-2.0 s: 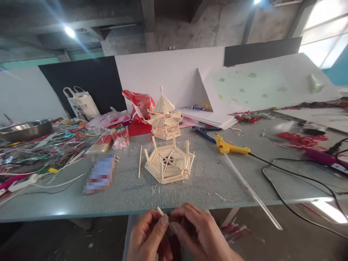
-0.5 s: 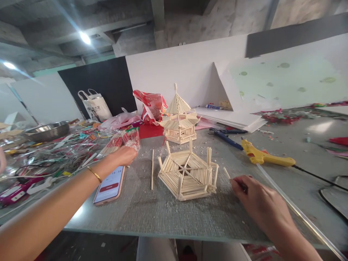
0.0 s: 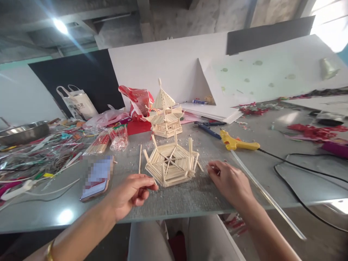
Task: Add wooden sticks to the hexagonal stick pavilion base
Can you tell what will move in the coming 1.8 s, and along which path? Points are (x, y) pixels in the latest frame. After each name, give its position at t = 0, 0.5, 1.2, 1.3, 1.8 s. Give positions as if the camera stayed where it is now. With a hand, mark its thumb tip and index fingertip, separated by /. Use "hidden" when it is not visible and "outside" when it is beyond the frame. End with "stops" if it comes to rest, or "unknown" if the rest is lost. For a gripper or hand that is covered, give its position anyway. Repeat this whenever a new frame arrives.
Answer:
small wooden stick piece: (152, 187) (163, 182) (168, 184) stops
left hand: (155, 183)/(153, 188) (164, 181)/(160, 186) (165, 178)/(162, 187) stops
right hand: (210, 169)/(209, 168) (211, 170)/(209, 171) (175, 186)/(172, 190) stops

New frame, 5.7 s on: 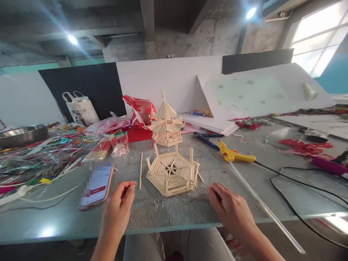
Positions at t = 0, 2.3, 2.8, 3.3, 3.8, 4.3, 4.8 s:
short wooden stick: (201, 178) (201, 178) (189, 215) (179, 202) (175, 196) stops
right hand: (208, 191)/(216, 203) (212, 169)/(214, 171) (196, 209)/(195, 215) (184, 203)/(184, 207) (182, 199)/(182, 204) (180, 193)/(182, 198) (180, 192)/(180, 196)

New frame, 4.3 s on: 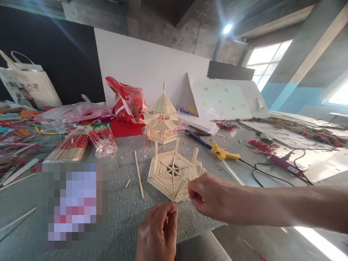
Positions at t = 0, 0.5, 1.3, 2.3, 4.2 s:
right hand: (200, 201)/(202, 205) (199, 199)/(199, 204) (201, 201)/(200, 204) (204, 206)/(203, 209) (198, 135)/(199, 134)

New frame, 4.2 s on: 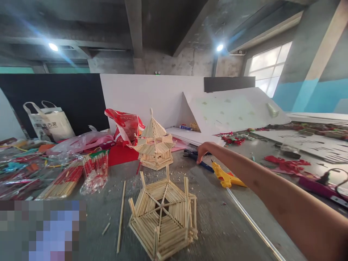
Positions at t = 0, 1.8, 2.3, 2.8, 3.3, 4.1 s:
short wooden stick: hidden outside (212, 260) (218, 252) (219, 246) (219, 239)
blue-handled cutting pliers: (199, 158) hidden outside outside outside outside

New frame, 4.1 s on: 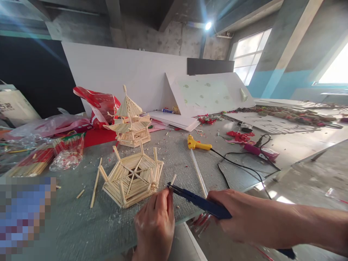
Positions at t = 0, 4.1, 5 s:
short wooden stick: (172, 182) (83, 165) (100, 147)
blue-handled cutting pliers: (200, 202) (149, 149) (153, 147)
left hand: (169, 194)/(169, 193) (77, 174)/(85, 176) (94, 148)/(95, 159)
right hand: (230, 224)/(224, 222) (148, 155)/(161, 155) (154, 155)/(159, 155)

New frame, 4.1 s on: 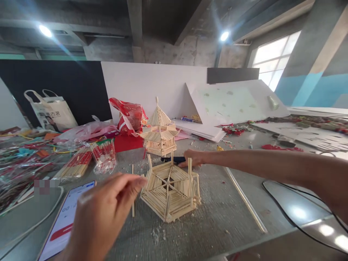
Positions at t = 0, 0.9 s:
short wooden stick: (142, 177) (149, 158)
left hand: (142, 186)/(142, 187) (148, 160)/(142, 169)

